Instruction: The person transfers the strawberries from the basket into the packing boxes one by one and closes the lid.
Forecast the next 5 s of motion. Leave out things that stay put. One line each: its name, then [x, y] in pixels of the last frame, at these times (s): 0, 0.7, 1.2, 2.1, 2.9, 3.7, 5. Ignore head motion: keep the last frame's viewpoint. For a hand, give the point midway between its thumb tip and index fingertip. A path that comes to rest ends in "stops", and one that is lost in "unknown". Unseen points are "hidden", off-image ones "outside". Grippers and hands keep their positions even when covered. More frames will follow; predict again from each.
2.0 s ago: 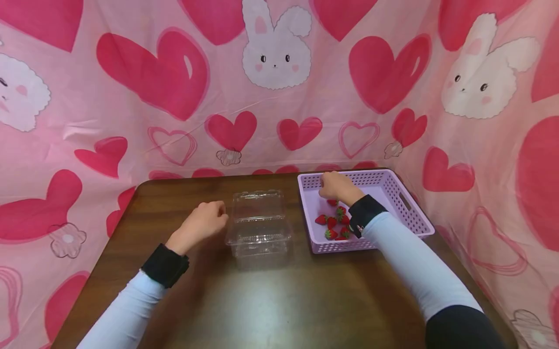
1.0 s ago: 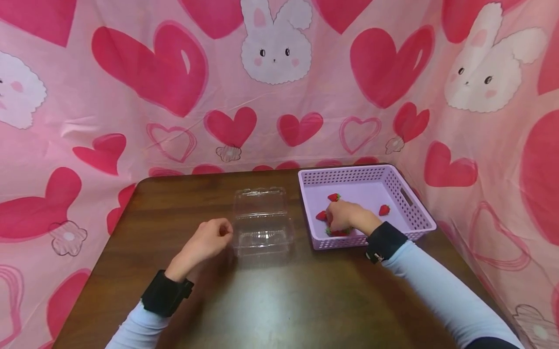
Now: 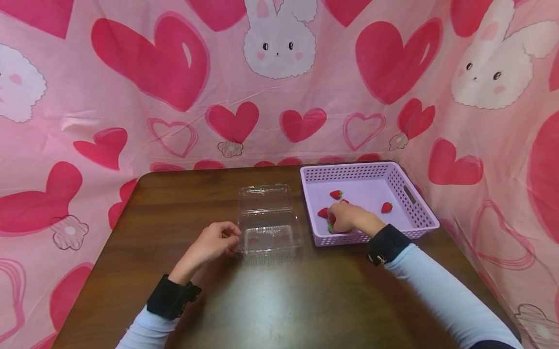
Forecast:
red strawberry: [333, 229] [333, 229] [333, 228] [329, 219] [326, 210] [314, 206] [288, 216]
right hand: [332, 229] [332, 230] [332, 229] [327, 223] [324, 214] [311, 207] [285, 221]

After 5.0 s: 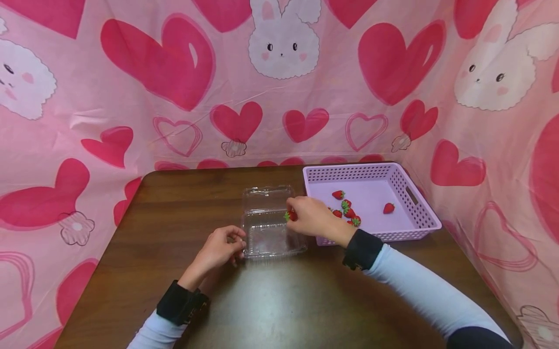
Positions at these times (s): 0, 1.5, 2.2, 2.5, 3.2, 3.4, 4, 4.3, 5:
red strawberry: [291, 215] [264, 224] [257, 230] stops
right hand: [287, 220] [261, 230] [254, 235] [253, 233] [253, 230] [253, 229] [260, 225] [262, 221] [280, 209]

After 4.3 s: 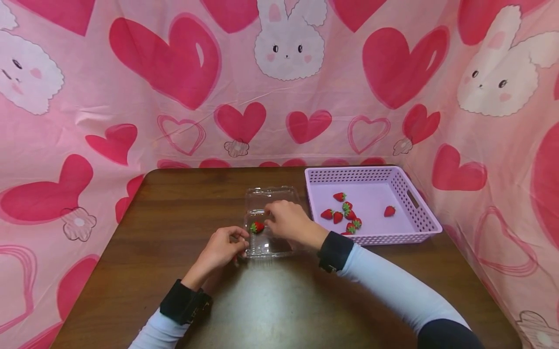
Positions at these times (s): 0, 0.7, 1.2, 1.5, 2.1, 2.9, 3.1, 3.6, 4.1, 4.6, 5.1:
right hand: [264, 221] [281, 209] [298, 204] [307, 202] [323, 207] [339, 215] [343, 219] [350, 226] [353, 229] [350, 227] [348, 228]

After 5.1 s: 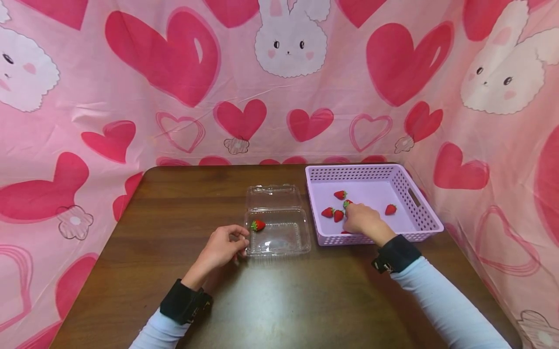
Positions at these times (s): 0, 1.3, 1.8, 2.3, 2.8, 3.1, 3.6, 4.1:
red strawberry: hidden [341, 214] [336, 210] [330, 209] [322, 209] [316, 210] [309, 211] [302, 214]
right hand: [349, 226] [340, 216] [337, 214] [332, 213] [323, 212] [318, 213] [308, 215] [301, 218]

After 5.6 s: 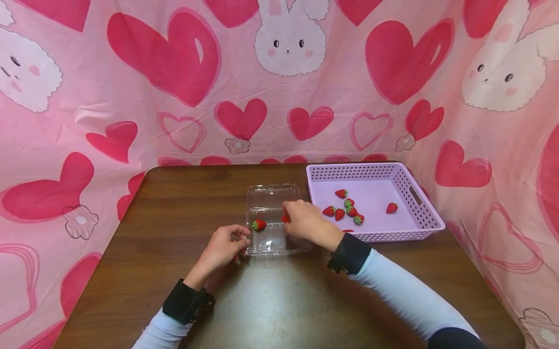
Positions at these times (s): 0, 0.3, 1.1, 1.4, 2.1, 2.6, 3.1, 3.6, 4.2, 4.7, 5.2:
red strawberry: [286, 219] [284, 220] [277, 223] stops
right hand: [284, 225] [282, 225] [274, 228] [270, 228] [269, 227] [270, 225] [277, 226] [278, 222] [287, 207] [297, 202] [313, 199]

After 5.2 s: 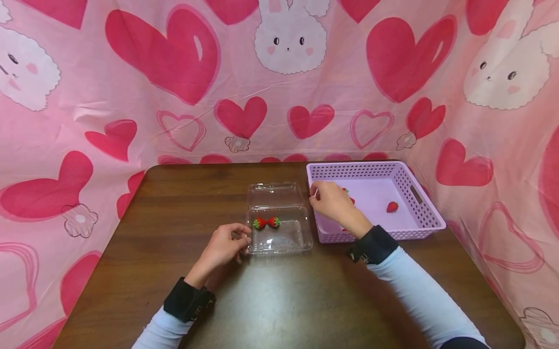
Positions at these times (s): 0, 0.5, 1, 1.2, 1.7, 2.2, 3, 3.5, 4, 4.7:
right hand: [313, 198] [325, 200] [327, 208] stops

